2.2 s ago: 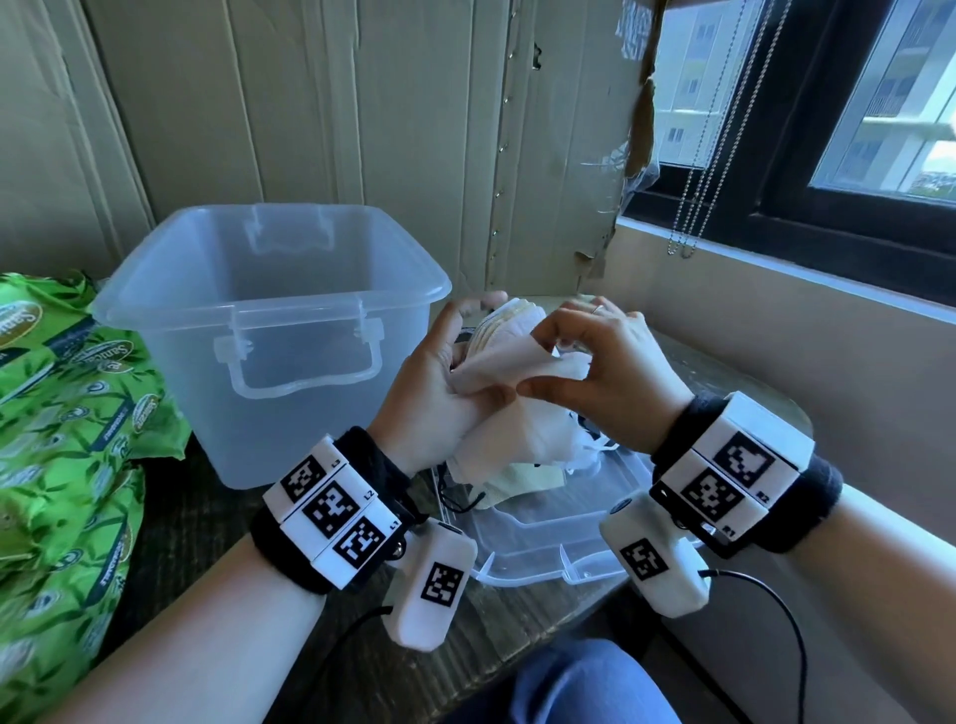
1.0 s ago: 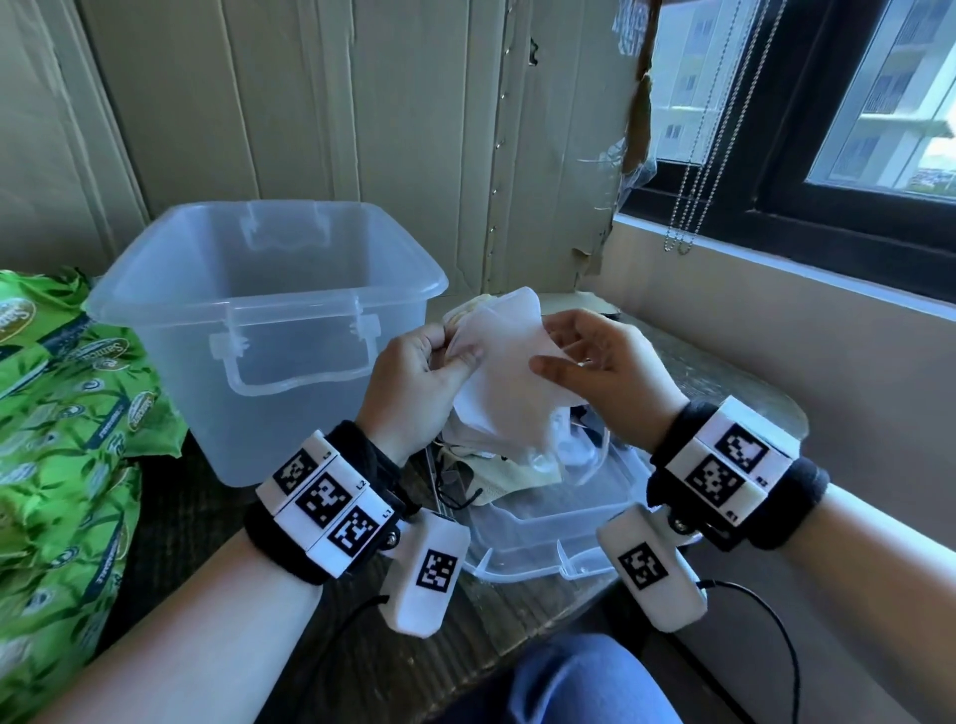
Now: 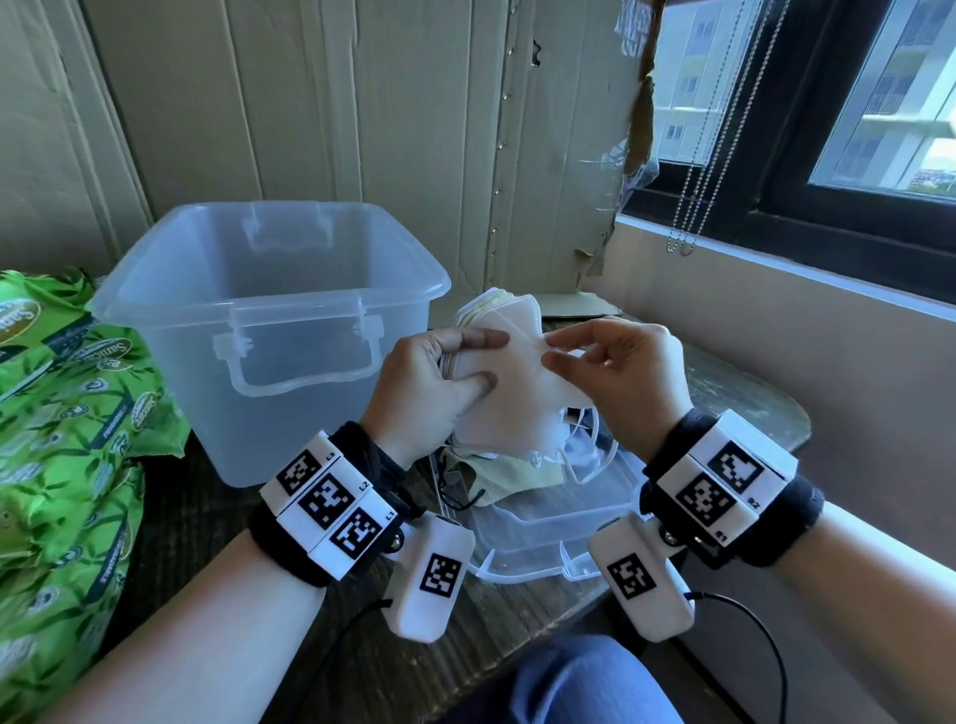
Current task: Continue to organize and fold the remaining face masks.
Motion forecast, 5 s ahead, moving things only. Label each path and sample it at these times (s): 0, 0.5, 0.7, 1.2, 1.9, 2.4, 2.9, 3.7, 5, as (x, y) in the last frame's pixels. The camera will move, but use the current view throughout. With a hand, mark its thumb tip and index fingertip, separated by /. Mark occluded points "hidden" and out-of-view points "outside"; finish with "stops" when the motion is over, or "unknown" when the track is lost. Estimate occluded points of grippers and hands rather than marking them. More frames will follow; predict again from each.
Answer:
stack of white face masks: (511, 381) (512, 386) (508, 384) (502, 367) (504, 380) (499, 378) (512, 393) (507, 401) (513, 412)
left hand: (495, 372)/(512, 336) (490, 386)/(516, 331) (482, 378)/(509, 328) (455, 361)/(487, 317) (502, 376)/(503, 339) (488, 359)/(499, 338) (502, 370)/(500, 314) (501, 366)/(516, 327) (518, 379)/(516, 347)
right hand: (544, 354)/(544, 337) (535, 359)/(552, 361) (521, 360)/(520, 347) (566, 417)/(572, 432) (502, 410)/(517, 396) (529, 422)/(556, 433) (530, 346)/(553, 345) (510, 371)/(526, 354) (518, 375)/(554, 357)

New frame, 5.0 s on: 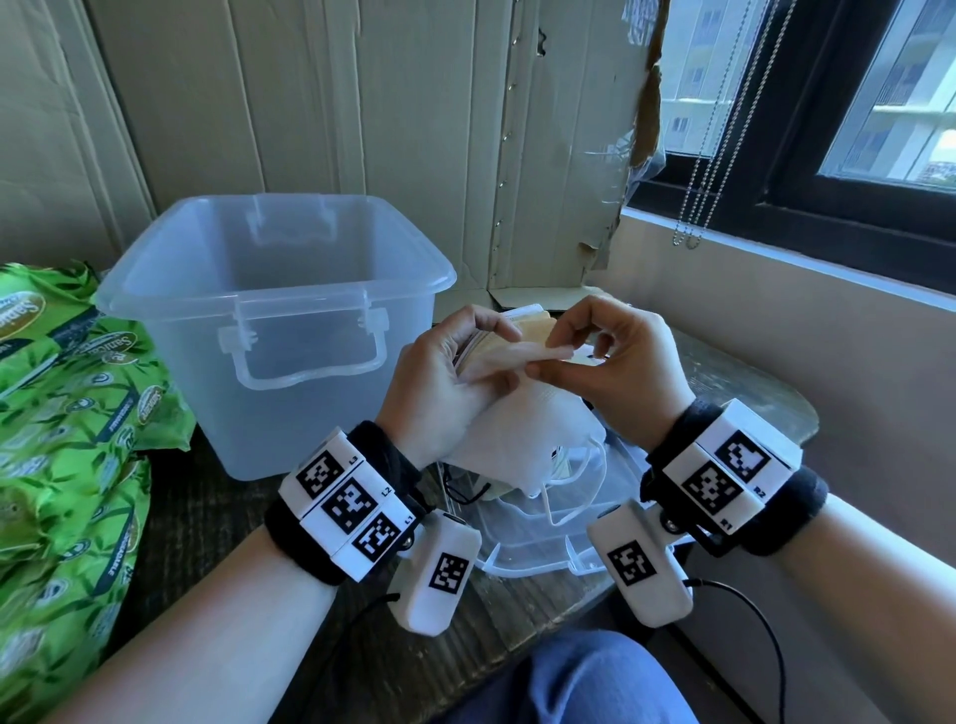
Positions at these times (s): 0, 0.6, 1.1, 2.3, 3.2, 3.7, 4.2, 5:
stack of white face masks: (520, 406) (524, 402) (527, 352) (544, 402) (538, 417) (539, 418) (541, 420) (476, 372)
cream face mask: hidden hidden hidden hidden (578, 361) (578, 361) (577, 320) (511, 390)
black face mask: hidden hidden hidden hidden (615, 406) (615, 406) (633, 365) (596, 416)
left hand: (525, 373)/(523, 340) (523, 369)/(533, 346) (506, 335)/(478, 272) (536, 402)/(541, 382) (521, 406)/(531, 386) (528, 409)/(536, 389) (520, 392)/(535, 384) (498, 362)/(501, 389)
right hand: (525, 369)/(561, 350) (531, 347)/(543, 331) (542, 344)/(537, 336) (561, 399)/(549, 360) (609, 387)/(599, 376) (559, 384)/(591, 394) (616, 312)/(611, 307) (571, 405)/(536, 337)

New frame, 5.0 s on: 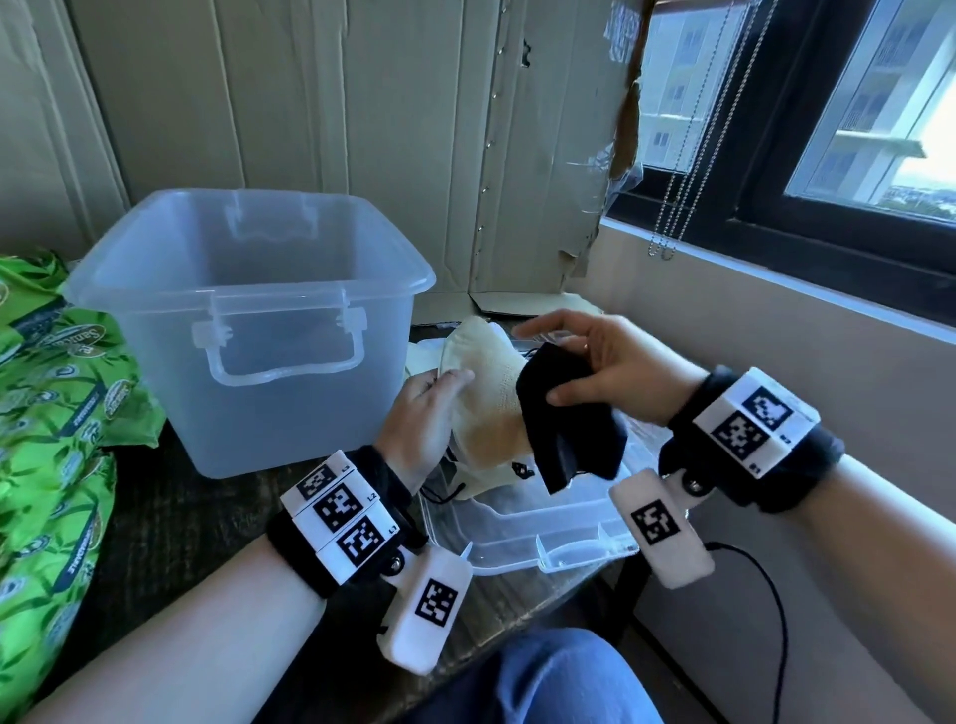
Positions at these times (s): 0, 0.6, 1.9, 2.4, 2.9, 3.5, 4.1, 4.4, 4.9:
stack of white face masks: (453, 373) (450, 361) (502, 381) (501, 353) (480, 370) (498, 334) (537, 484) (522, 473) (507, 491)
cream face mask: (487, 391) (473, 391) (486, 508) (485, 483) (506, 469) (507, 468) (507, 466) (497, 454) hidden
black face mask: (568, 418) (536, 409) (542, 449) (543, 424) (536, 402) (534, 399) (520, 399) (513, 400) (500, 420)
left hand: (475, 363)/(476, 391) (501, 401)/(496, 384) (519, 435)/(538, 428) (526, 412)/(542, 378) (516, 409)/(507, 311) (514, 397)/(529, 347) (491, 400)/(514, 332) (473, 399)/(513, 377) (470, 402)/(498, 380)
right hand: (544, 407)/(511, 340) (526, 414)/(510, 340) (513, 415)/(511, 341) (539, 382)/(552, 350) (546, 374)/(558, 319) (536, 360)/(545, 302) (550, 447)/(537, 421) (568, 361)/(564, 358) (515, 405)/(500, 355)

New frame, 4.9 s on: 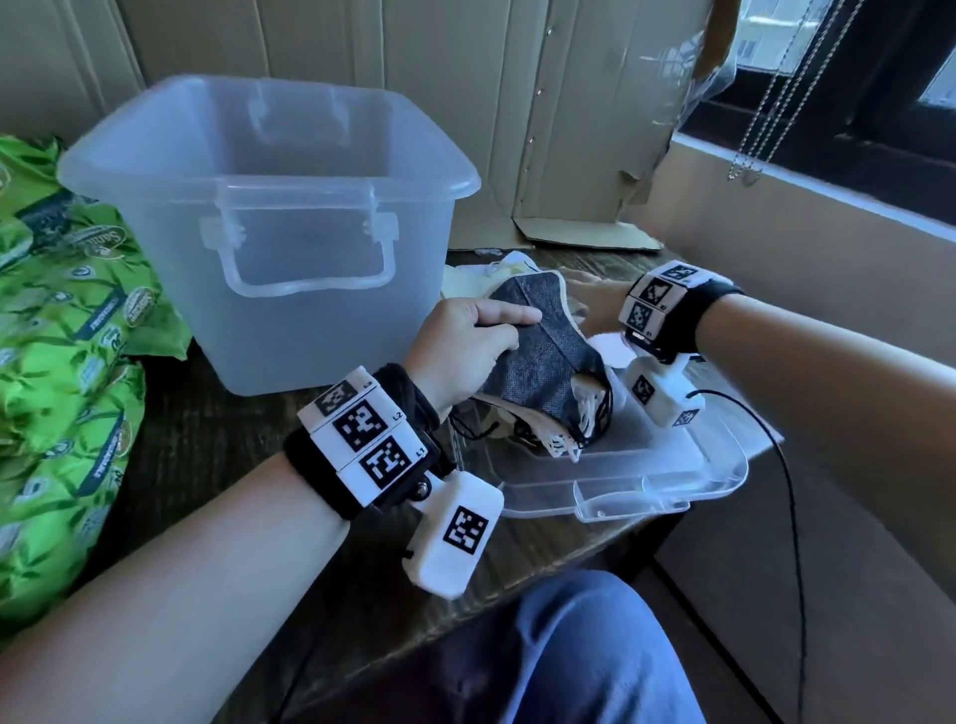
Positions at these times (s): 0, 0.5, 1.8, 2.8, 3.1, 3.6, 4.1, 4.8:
stack of white face masks: (545, 433) (539, 433) (500, 349) (553, 404) (557, 408) (555, 405) (535, 402) (535, 409)
black face mask: (544, 355) (538, 357) (504, 207) (560, 237) (558, 235) (568, 214) (574, 249) (571, 255)
pink face mask: (609, 348) (609, 348) (570, 355) (588, 293) (548, 323) (589, 307) (617, 345) (619, 338)
cream face mask with black loops: hidden hidden (532, 264) (585, 364) (600, 372) (531, 302) (561, 349) (564, 365)
left hand: (511, 334)/(545, 310) (508, 340)/(540, 319) (537, 271)/(497, 329) (546, 312)/(534, 251) (552, 309)/(538, 265) (532, 318)/(519, 217) (541, 306)/(519, 238) (531, 317)/(552, 303)
right hand: (557, 342)/(544, 287) (560, 300)/(558, 309) (555, 383)/(505, 313) (585, 299)/(595, 282) (536, 315)/(547, 318) (584, 288)/(607, 280) (609, 322)/(591, 312) (595, 314)/(593, 285)

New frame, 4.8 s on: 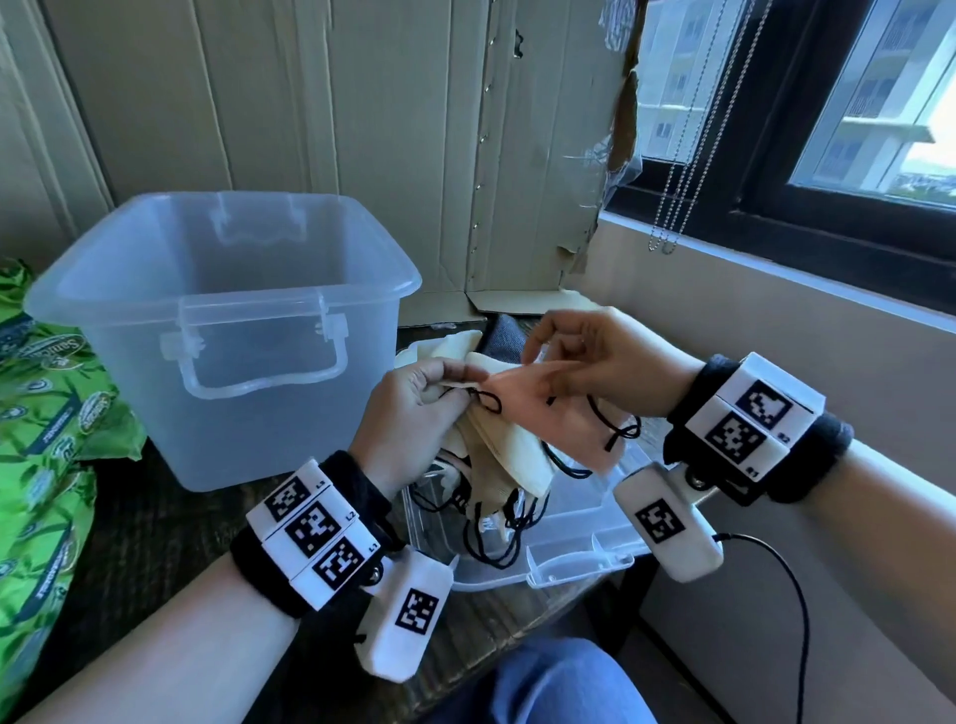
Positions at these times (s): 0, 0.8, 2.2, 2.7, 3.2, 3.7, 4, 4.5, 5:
stack of white face masks: (485, 481) (476, 447) (485, 489) (473, 495) (488, 497) (482, 497) (488, 499) (495, 486) (494, 502)
black face mask: (505, 337) (464, 290) hidden (522, 334) (513, 330) (505, 326) (512, 317) (507, 312) (522, 313)
pink face mask: (550, 411) (482, 380) (485, 409) (491, 410) (487, 418) (451, 449) (461, 461) (473, 438) (457, 448)
cream face mask with black loops: (508, 436) (463, 322) (530, 472) (563, 412) (544, 336) (496, 414) (514, 411) (484, 390) (498, 412)
left hand: (475, 394)/(492, 381) (448, 348)/(452, 333) (472, 362)/(480, 388) (485, 381)/(495, 381) (482, 390)/(473, 340) (458, 349)/(487, 357) (484, 387)/(495, 376) (468, 338)/(494, 336) (485, 389)/(499, 376)
right hand: (530, 388)/(524, 364) (487, 441)/(511, 444) (513, 353)/(492, 337) (508, 394)/(530, 377) (547, 301)/(564, 308) (478, 391)/(481, 421) (510, 377)/(517, 336) (480, 391)/(482, 411) (499, 362)/(527, 359)

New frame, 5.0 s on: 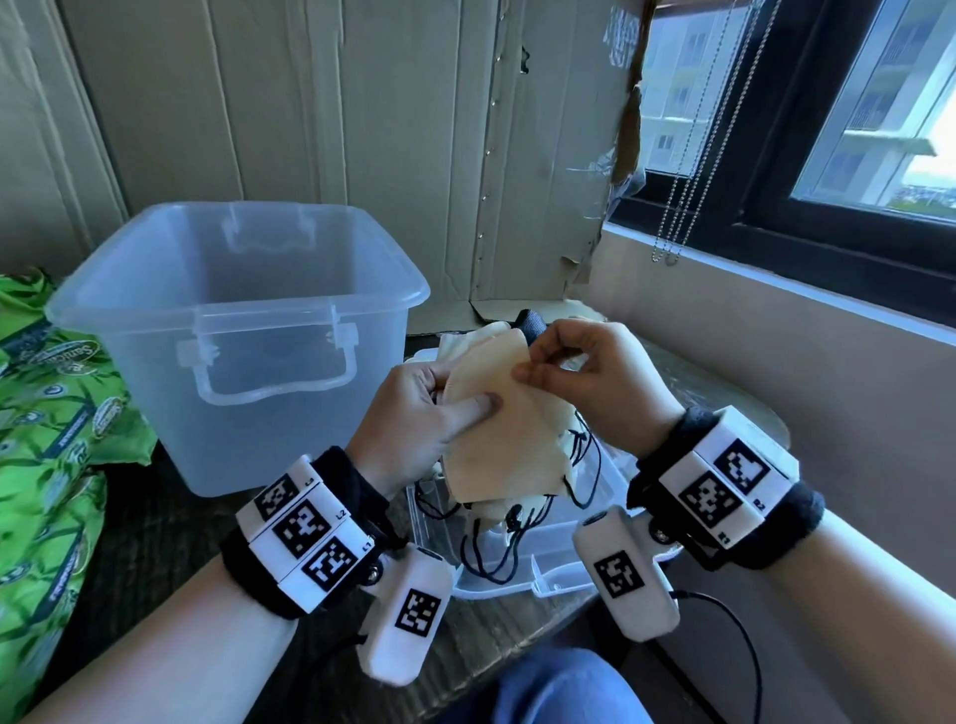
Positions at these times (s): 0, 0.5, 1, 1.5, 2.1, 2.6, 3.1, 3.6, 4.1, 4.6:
stack of white face masks: (500, 511) (493, 506) (498, 506) (497, 503) (498, 536) (498, 528) (499, 503) (489, 516) (497, 535) (510, 524)
black face mask: (529, 324) (522, 323) (566, 315) (537, 351) (504, 387) (525, 350) (620, 360) (514, 429) (512, 446) (511, 442)
pink face mask: (464, 456) (450, 465) (437, 473) hidden hidden hidden hidden hidden hidden hidden
cream face mask with black loops: (505, 421) (501, 423) (498, 417) (495, 431) (498, 473) (498, 458) (499, 418) (469, 484) (497, 359) (488, 356)
left hand: (492, 398)/(506, 385) (497, 408)/(497, 351) (474, 376)/(485, 377) (493, 387)/(506, 379) (494, 385)/(501, 410) (492, 361)/(495, 408) (488, 403)/(502, 381) (502, 412)/(514, 391) (524, 418)/(519, 419) (500, 423)/(504, 332)
right hand: (506, 371)/(534, 369) (517, 363)/(510, 351) (573, 296)/(598, 294) (521, 340)/(548, 310) (526, 318)/(508, 355) (554, 335)/(559, 307) (607, 330)/(576, 315) (537, 375)/(505, 353) (509, 390)/(493, 325) (497, 398)/(509, 366)

